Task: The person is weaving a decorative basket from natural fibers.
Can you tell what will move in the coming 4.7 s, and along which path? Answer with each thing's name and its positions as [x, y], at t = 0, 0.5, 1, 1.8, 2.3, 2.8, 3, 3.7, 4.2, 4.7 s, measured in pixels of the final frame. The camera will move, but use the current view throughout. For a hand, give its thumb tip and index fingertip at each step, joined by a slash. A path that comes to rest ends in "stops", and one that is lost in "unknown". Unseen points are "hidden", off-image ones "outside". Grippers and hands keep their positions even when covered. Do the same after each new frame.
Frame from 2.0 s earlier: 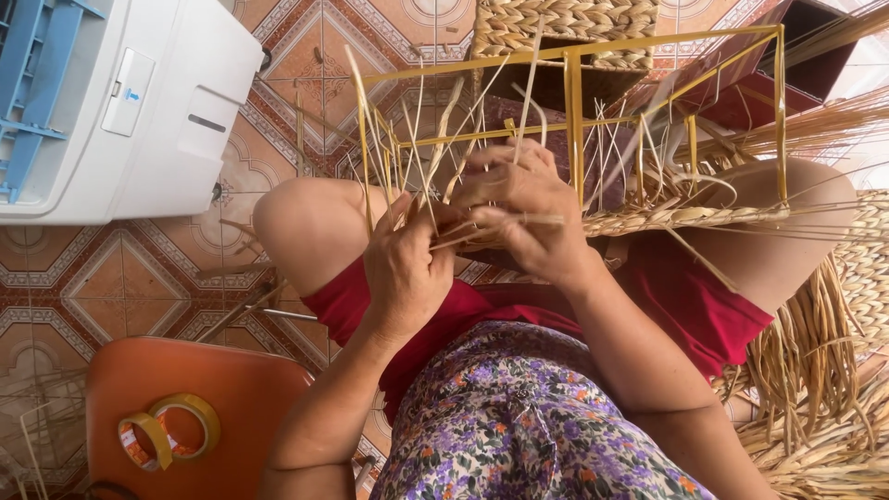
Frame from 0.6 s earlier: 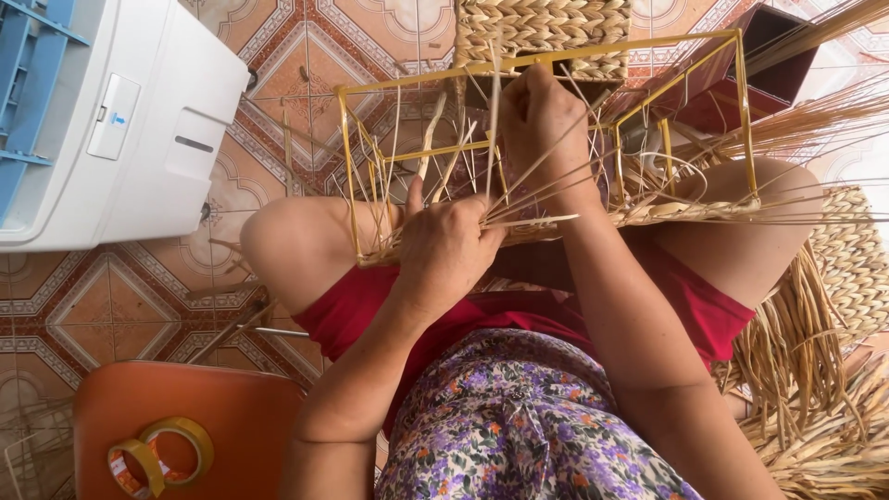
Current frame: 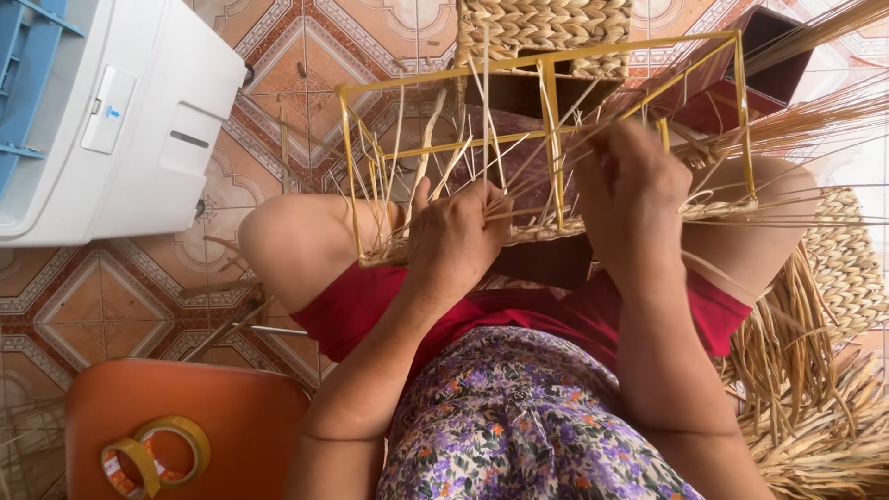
yellow wire basket frame with woven base and reed spokes: [549, 153] [545, 159] [545, 157] [534, 162] [523, 160] [515, 169] [509, 177] [514, 175] [505, 183] [504, 174]
left hand: [509, 205]/[499, 207] [500, 201]/[487, 200] [500, 203]/[487, 201] [576, 234]/[553, 208] [551, 210]/[540, 204] [540, 208]/[524, 218] [536, 222]/[521, 228] [552, 251]/[572, 230] [548, 238]/[525, 238] [531, 206]/[515, 213]
right hand: [574, 146]/[584, 150] [523, 130]/[527, 137] [528, 130]/[542, 85] [569, 189]/[572, 167] [546, 136]/[552, 116] [533, 168]/[527, 173] [526, 145]/[526, 169] [575, 204]/[573, 226] [525, 131]/[520, 163] [554, 229]/[544, 207]

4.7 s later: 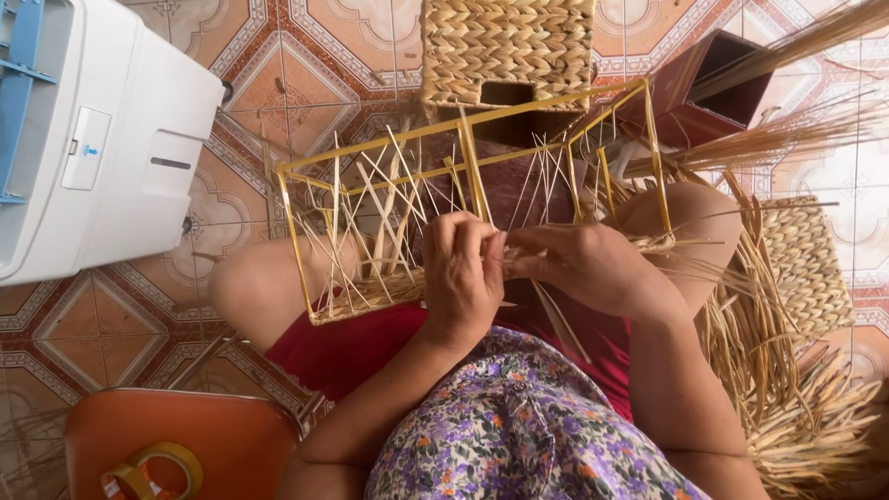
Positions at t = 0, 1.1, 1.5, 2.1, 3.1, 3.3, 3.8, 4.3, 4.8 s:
left hand: [503, 232]/[489, 239] [547, 272]/[529, 260] [543, 280]/[535, 274] [527, 235]/[510, 237] [540, 236]/[514, 232] [546, 265]/[535, 257] [536, 239]/[529, 239] [534, 239]/[528, 232] [532, 245]/[519, 232]
right hand: [526, 256]/[516, 233] [543, 202]/[536, 219] [554, 247]/[545, 252] [549, 238]/[544, 235] [536, 167]/[535, 178] [554, 183]/[561, 197] [627, 250]/[613, 244] [585, 261]/[586, 235] [545, 225]/[541, 202]

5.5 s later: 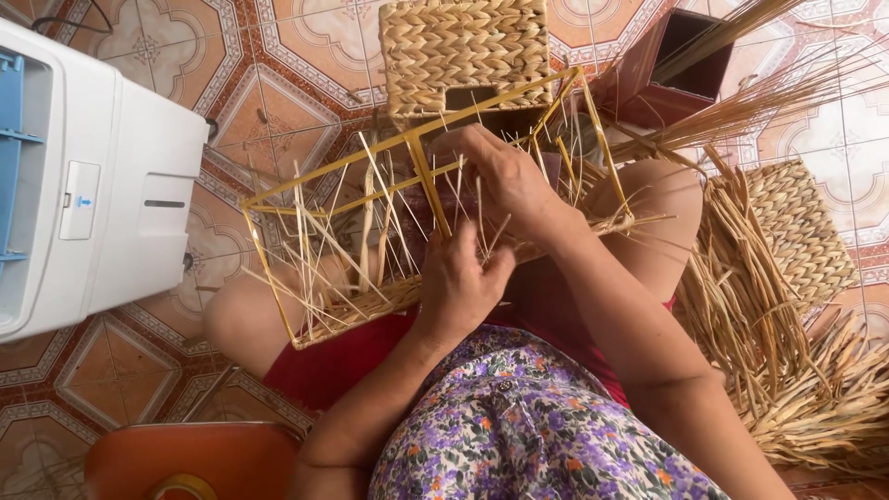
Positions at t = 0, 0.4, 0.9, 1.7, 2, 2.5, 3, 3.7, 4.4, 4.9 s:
left hand: [508, 241]/[482, 232] [538, 245]/[503, 259] [530, 244]/[503, 251] [531, 242]/[541, 216] [539, 253]/[539, 238] [526, 226]/[518, 226] [534, 233]/[516, 237] [512, 188]/[530, 203] [508, 194]/[524, 207] [508, 188]/[518, 193]
right hand: [479, 165]/[447, 147] [477, 170]/[450, 130] [509, 182]/[507, 156] [538, 223]/[547, 215] [544, 235]/[552, 230] [562, 218]/[574, 211] [518, 144]/[528, 162] [611, 257]/[616, 255] [538, 140]/[542, 135] [654, 148]/[637, 163]

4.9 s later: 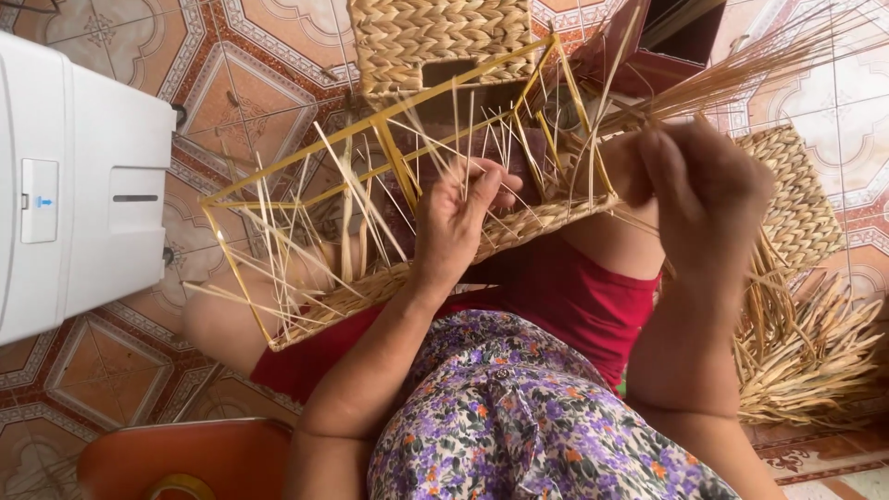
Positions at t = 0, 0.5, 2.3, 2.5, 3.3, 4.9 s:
yellow wire basket frame with woven base and reed spokes: [414, 194] [421, 195] [351, 137] [332, 175] [442, 255] [415, 232]
left hand: [498, 179]/[509, 183] [599, 264]/[596, 240] [368, 269]/[357, 245] [351, 330]/[337, 305] [316, 379]/[332, 364] [374, 342]/[364, 317]
right hand: [651, 133]/[633, 148] [655, 286]/[636, 292] outside outside/[494, 4] [360, 180]/[393, 185] unknown

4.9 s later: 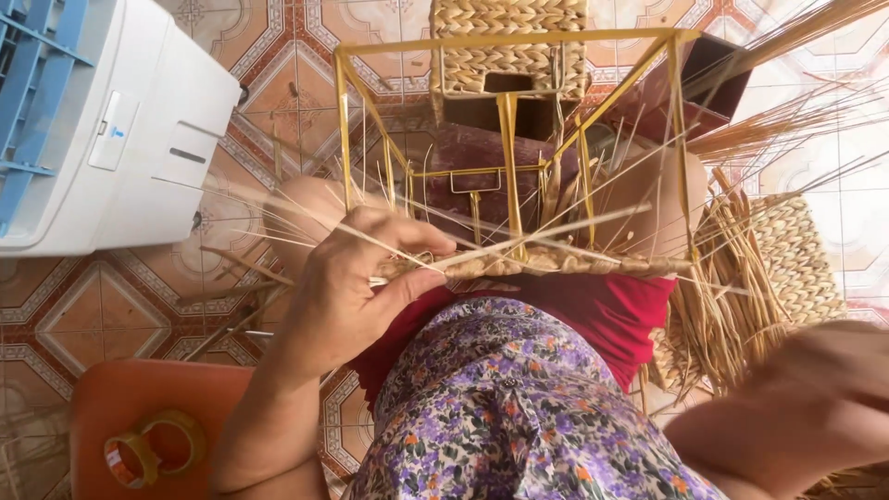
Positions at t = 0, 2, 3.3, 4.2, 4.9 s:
yellow wire basket frame with woven base and reed spokes: [514, 181] [236, 112] [210, 95] [524, 97] [518, 122]
finished woven basket with handle slot: [508, 56] [567, 3] [570, 26] stops
dark maroon wooden stool: [486, 194] [486, 194] [484, 163] [485, 136] [485, 136]
left hand: [451, 279]/[447, 253] outside outside [467, 147]/[465, 134] [448, 207]/[457, 196]

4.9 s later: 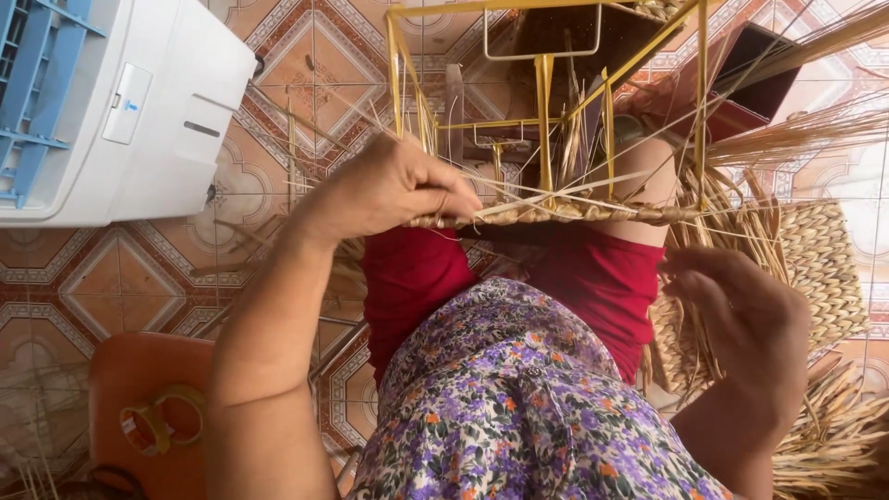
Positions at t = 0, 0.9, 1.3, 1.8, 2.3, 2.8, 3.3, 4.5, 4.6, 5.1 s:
left hand: [467, 217]/[477, 205] [490, 196]/[472, 185] [494, 181]/[481, 174] [523, 211]/[519, 184] [502, 121]/[502, 112] [456, 164]/[437, 158] [507, 195]/[489, 175] [557, 113]/[560, 89] [580, 149]/[589, 133] [630, 232]/[634, 191]
right hand: [681, 277]/[672, 261] [539, 269]/[549, 215] [573, 208]/[553, 181] [527, 184]/[517, 167] [578, 168]/[585, 122] [619, 127]/[655, 53] [751, 223]/[753, 205] [621, 139]/[622, 142] [624, 114]/[633, 107] [598, 120]/[615, 142]

